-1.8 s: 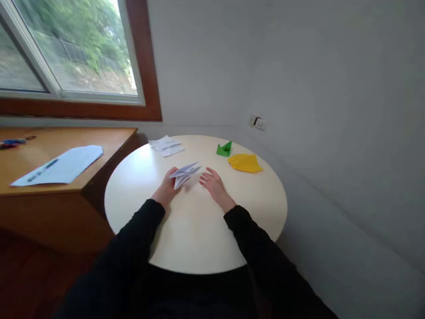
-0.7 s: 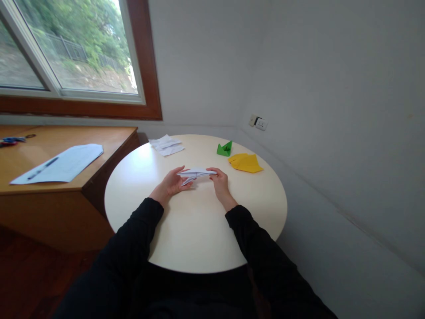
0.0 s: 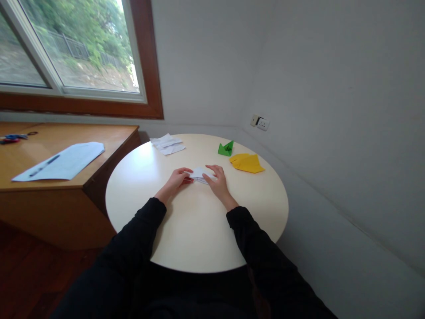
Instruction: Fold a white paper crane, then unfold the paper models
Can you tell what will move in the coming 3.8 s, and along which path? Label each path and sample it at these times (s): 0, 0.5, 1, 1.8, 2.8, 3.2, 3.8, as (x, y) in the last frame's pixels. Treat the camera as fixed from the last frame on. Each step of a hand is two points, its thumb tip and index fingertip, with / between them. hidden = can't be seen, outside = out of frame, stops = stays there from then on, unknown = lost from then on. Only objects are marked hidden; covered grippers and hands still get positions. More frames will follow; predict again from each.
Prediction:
right hand: (204, 175)/(205, 167) (200, 180)/(202, 169) (204, 177)/(202, 174) stops

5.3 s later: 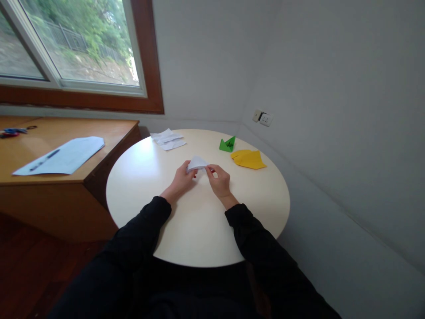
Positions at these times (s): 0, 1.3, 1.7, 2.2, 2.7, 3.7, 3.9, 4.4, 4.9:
white paper crane: (197, 165) (199, 169) (199, 174) (199, 173) (195, 170) (194, 175) (194, 177) (195, 178) (199, 176)
left hand: (196, 170)/(196, 166) (203, 171)/(202, 174) (201, 174)/(203, 170) (198, 176)/(201, 167) (193, 167)/(197, 165) (195, 168)/(199, 166) (198, 171)/(200, 167) (201, 174)/(202, 172) (201, 175)/(201, 163)
right hand: (206, 167)/(205, 168) (202, 172)/(200, 166) (206, 174)/(199, 168) (203, 177)/(194, 172) (198, 178)/(190, 165) (206, 171)/(203, 166) (205, 173)/(199, 172) (205, 174)/(199, 175) (209, 173)/(204, 173)

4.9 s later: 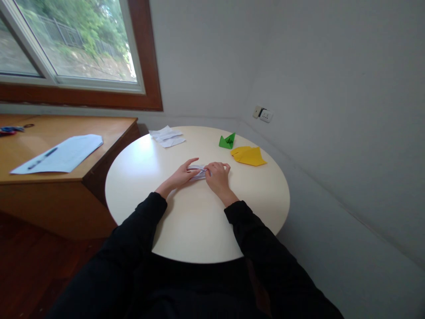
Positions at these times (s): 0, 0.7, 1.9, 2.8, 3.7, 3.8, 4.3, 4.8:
white paper crane: (199, 173) (203, 176) (203, 181) (200, 180) (201, 174) (201, 175) (201, 172) (201, 167)
left hand: (201, 172)/(200, 160) (194, 168)/(196, 168) (197, 167)/(193, 170) (201, 175)/(198, 174) (194, 167)/(192, 167) (194, 167)/(191, 166) (193, 163)/(190, 161) (195, 165)/(194, 155)
right hand: (208, 170)/(204, 171) (205, 169)/(201, 167) (207, 166)/(205, 170) (204, 169)/(203, 172) (206, 170)/(209, 160) (208, 169)/(208, 163) (214, 164)/(208, 163) (216, 164)/(209, 161)

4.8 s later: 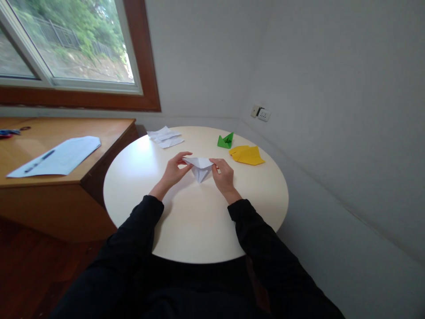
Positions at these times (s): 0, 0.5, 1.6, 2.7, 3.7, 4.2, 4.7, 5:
white paper crane: (200, 167) (199, 165) (195, 162) stops
left hand: (194, 165)/(193, 156) (186, 164)/(190, 161) (188, 159)/(189, 160) (184, 158)/(185, 159) stops
right hand: (215, 164)/(207, 161) (207, 168)/(204, 165) (205, 165)/(203, 167) (212, 162)/(207, 159) (208, 163)/(206, 164) stops

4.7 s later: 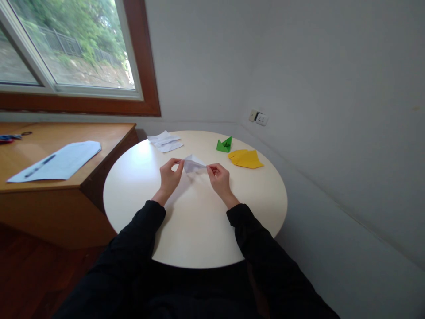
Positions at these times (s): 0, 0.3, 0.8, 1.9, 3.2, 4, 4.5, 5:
white paper crane: (193, 164) (193, 163) (193, 164) (202, 168) (197, 173) (195, 182) (195, 184) (197, 186)
left hand: (183, 161)/(183, 163) (182, 161)/(182, 162) (183, 161)/(182, 162) (195, 168)/(194, 165) (194, 166)/(194, 167) (196, 167)/(196, 168) (195, 166)/(196, 169) (199, 169)/(197, 172)
right hand: (208, 168)/(207, 170) (207, 168)/(206, 171) (208, 167)/(208, 167) (198, 171)/(194, 171) (200, 168)/(196, 170) (200, 169)/(195, 171) (200, 170)/(196, 173) (202, 168)/(201, 169)

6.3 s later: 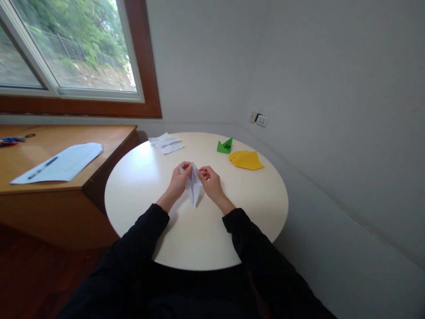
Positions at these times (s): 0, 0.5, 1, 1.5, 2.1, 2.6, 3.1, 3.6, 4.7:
white paper crane: (193, 183) (193, 183) (193, 185) (194, 185) (194, 183) (193, 183) (187, 178) (185, 176) (183, 175)
left hand: (195, 166)/(192, 169) (194, 166)/(190, 169) (196, 168)/(193, 171) (197, 170)/(193, 170) (198, 173)/(194, 170) (200, 173)/(196, 173) (189, 167)/(187, 168) (185, 164)/(183, 165) (187, 164)/(183, 164)
right hand: (198, 172)/(199, 173) (194, 176)/(197, 170) (194, 177)/(197, 175) (195, 175)/(201, 173) (200, 172)/(203, 167) (199, 174)/(201, 166) (202, 169)/(201, 167) (192, 179)/(199, 162) (194, 174)/(204, 160)

